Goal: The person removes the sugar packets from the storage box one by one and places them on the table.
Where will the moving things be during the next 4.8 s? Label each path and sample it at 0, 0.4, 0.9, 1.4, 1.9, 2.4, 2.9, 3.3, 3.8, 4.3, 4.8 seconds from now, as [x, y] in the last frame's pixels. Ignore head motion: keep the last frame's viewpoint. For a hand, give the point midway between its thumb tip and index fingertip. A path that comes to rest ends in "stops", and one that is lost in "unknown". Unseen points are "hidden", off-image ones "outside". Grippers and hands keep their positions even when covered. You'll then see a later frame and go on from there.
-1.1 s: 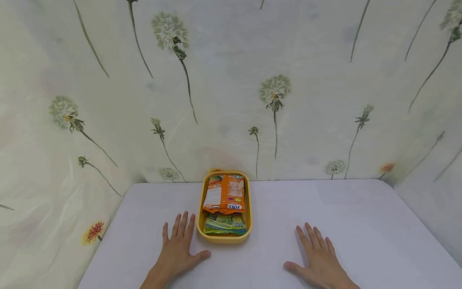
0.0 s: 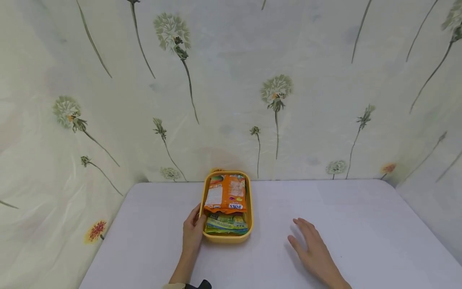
right hand: [298, 225] [295, 223] [293, 221] [285, 216] [282, 211] [281, 202] [276, 200] [267, 199] [259, 198] [249, 199] [247, 197]

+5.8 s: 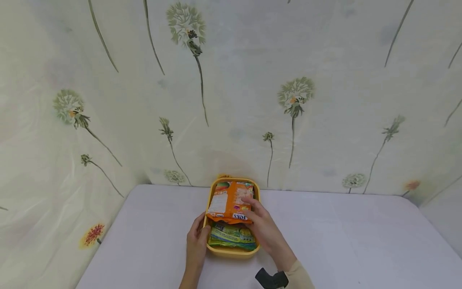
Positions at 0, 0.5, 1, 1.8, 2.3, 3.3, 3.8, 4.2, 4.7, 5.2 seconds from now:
orange candy packet: [230, 202] [230, 202] [230, 202] [231, 202] [231, 202] [233, 204] [234, 205] [237, 206] [243, 207] [249, 206]
right hand: [251, 201] [248, 198] [248, 199] [249, 197] [251, 196] [255, 198] [258, 200] [261, 201] [267, 202] [273, 201]

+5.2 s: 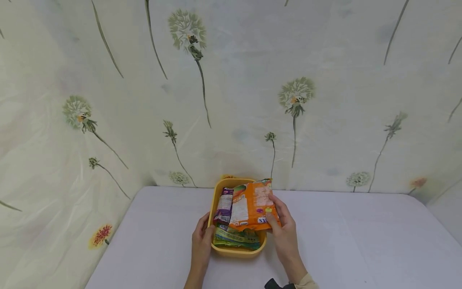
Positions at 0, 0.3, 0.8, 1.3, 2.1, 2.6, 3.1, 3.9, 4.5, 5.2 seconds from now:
orange candy packet: [252, 206] [255, 205] [257, 205] [262, 204] [268, 203] [275, 202] [279, 203] [285, 204] [287, 206] [286, 209]
right hand: [276, 201] [279, 200] [282, 199] [286, 198] [293, 198] [301, 198] [304, 198] [311, 199] [311, 199] [310, 202]

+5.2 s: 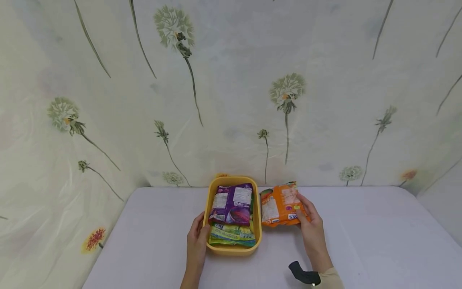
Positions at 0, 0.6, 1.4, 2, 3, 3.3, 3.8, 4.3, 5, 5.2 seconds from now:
right hand: [304, 198] [305, 202] [306, 207] [306, 207] [312, 199] [310, 196] [301, 198] [294, 199] [285, 197] [282, 197]

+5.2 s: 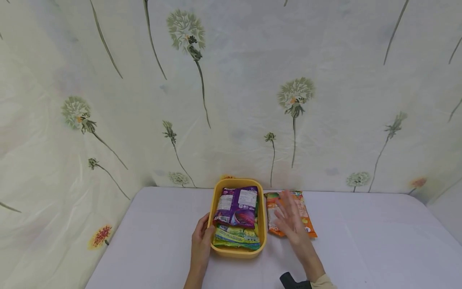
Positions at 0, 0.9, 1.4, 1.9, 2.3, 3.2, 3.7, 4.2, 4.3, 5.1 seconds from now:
right hand: [288, 201] [278, 202] [271, 203] [259, 206] [258, 209] [256, 207] [255, 208] [254, 208] [254, 207] [250, 203]

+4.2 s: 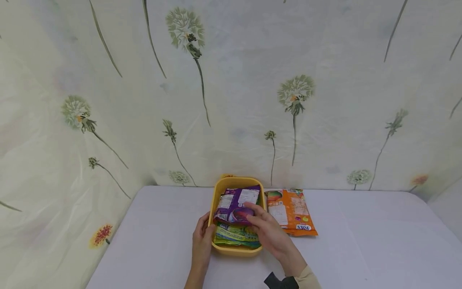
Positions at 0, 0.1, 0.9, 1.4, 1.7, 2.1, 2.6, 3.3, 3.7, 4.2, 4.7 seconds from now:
right hand: [255, 206] [255, 206] [251, 201] [252, 200] [252, 199] [254, 198] [260, 198] [262, 199] [262, 200] [262, 201] [267, 200]

